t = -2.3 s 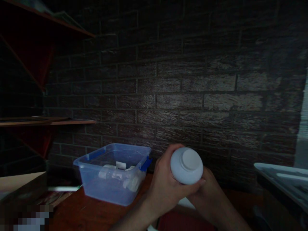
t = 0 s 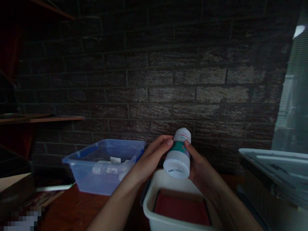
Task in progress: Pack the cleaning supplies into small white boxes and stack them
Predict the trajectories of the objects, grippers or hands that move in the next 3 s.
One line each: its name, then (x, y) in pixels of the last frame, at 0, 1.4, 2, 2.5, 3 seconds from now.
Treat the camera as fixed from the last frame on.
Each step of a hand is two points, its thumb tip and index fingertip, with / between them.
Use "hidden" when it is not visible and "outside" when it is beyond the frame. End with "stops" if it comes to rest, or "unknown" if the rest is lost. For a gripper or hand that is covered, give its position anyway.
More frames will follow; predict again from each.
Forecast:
white bottle with teal label: (179, 153) (184, 183) (180, 191) (182, 195) (183, 195)
left hand: (173, 140)/(176, 139) (172, 196)/(179, 179) (168, 197)/(177, 188) (174, 192)/(178, 192) (175, 195)/(179, 194)
right hand: (185, 141)/(173, 148) (198, 199)/(190, 178) (190, 203)/(186, 186) (190, 191)/(185, 191) (190, 197)/(186, 192)

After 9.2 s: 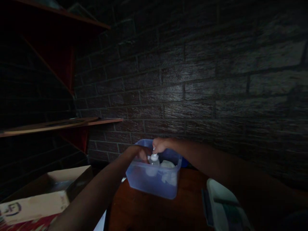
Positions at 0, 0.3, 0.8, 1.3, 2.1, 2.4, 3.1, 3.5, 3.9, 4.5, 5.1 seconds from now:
clear foam pump bottle: (153, 166) (172, 144) (257, 141) (270, 155) (277, 161) (288, 163) (302, 167) (297, 166) (293, 164) (291, 165) (299, 166)
left hand: (155, 159)/(156, 154) (174, 153)/(177, 141) (252, 132)/(245, 132) (258, 144)/(245, 139) (267, 158)/(240, 138) outside/(257, 135) outside/(262, 136) (307, 184)/(262, 136) outside/(262, 136) (271, 160)/(257, 137) outside/(271, 136)
right hand: (152, 151)/(154, 148) (173, 125)/(172, 124) (287, 128)/(249, 123) (298, 143)/(254, 135) outside/(263, 129) outside/(267, 129) outside/(279, 132) outside/(276, 132) outside/(277, 133) outside/(275, 132) outside/(274, 129)

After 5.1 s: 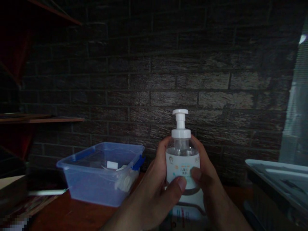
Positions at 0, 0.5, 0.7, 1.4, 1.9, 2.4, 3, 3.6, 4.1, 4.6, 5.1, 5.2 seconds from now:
clear foam pump bottle: (182, 161) (182, 161) (182, 161) (180, 159) (180, 161) (181, 156) (181, 153) (174, 147) (173, 147) (174, 150) (182, 145) (182, 148)
left hand: (186, 176)/(175, 139) (190, 186)/(178, 138) (188, 182)/(179, 139) (166, 152)/(171, 136) (183, 166)/(177, 137) (199, 184)/(176, 132) (196, 181)/(173, 132) (177, 162)/(160, 131) unknown
right hand: (191, 164)/(186, 134) (191, 170)/(185, 134) (194, 159)/(187, 135) (197, 153)/(186, 136) (200, 152)/(185, 137) (201, 147)/(187, 134) (200, 150)/(192, 131) (188, 162)/(190, 135) (176, 174)/(186, 132) (181, 162)/(180, 136) (194, 153)/(183, 143) (194, 153)/(183, 142)

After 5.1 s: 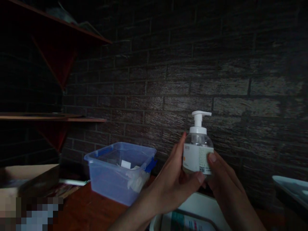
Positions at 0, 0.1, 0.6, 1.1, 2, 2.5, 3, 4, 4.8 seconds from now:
clear foam pump bottle: (198, 151) (198, 154) (197, 152) (197, 145) (195, 146) (197, 143) (191, 149) (189, 148) (193, 147)
left hand: (204, 174)/(187, 134) (209, 182)/(186, 134) (209, 177)/(182, 134) (187, 160)/(179, 133) (200, 167)/(182, 135) (189, 163)/(181, 138) (190, 158)/(190, 145) (202, 162)/(190, 141) (206, 170)/(184, 133)
right hand: (212, 160)/(199, 149) (211, 159)/(199, 148) (206, 162)/(202, 143) (203, 166)/(210, 139) (210, 161)/(213, 137) (206, 161)/(208, 135) (208, 158)/(204, 139) (205, 158)/(203, 139) (209, 153)/(197, 142)

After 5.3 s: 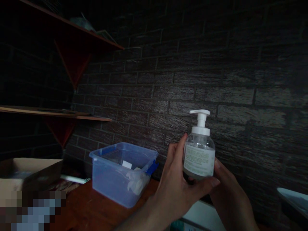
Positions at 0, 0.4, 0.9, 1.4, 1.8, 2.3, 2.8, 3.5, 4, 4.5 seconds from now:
clear foam pump bottle: (199, 152) (198, 151) (190, 151) (188, 149) (187, 147) (181, 149) (183, 152) (189, 153) (183, 149) (188, 149)
left hand: (217, 183)/(187, 135) (207, 175)/(181, 136) (194, 158)/(188, 141) (184, 151)/(182, 139) (194, 155)/(185, 142) (188, 151)/(184, 142) (186, 155)/(188, 144) (192, 154)/(191, 146) (177, 142)/(187, 146) (181, 143)/(187, 143)
right hand: (214, 159)/(202, 148) (213, 159)/(201, 147) (203, 167)/(205, 144) (198, 168)/(196, 146) (198, 169)/(201, 147) (202, 169)/(197, 152) (206, 164)/(202, 154) (202, 165)/(197, 149) (193, 169)/(193, 149) (195, 168)/(198, 145)

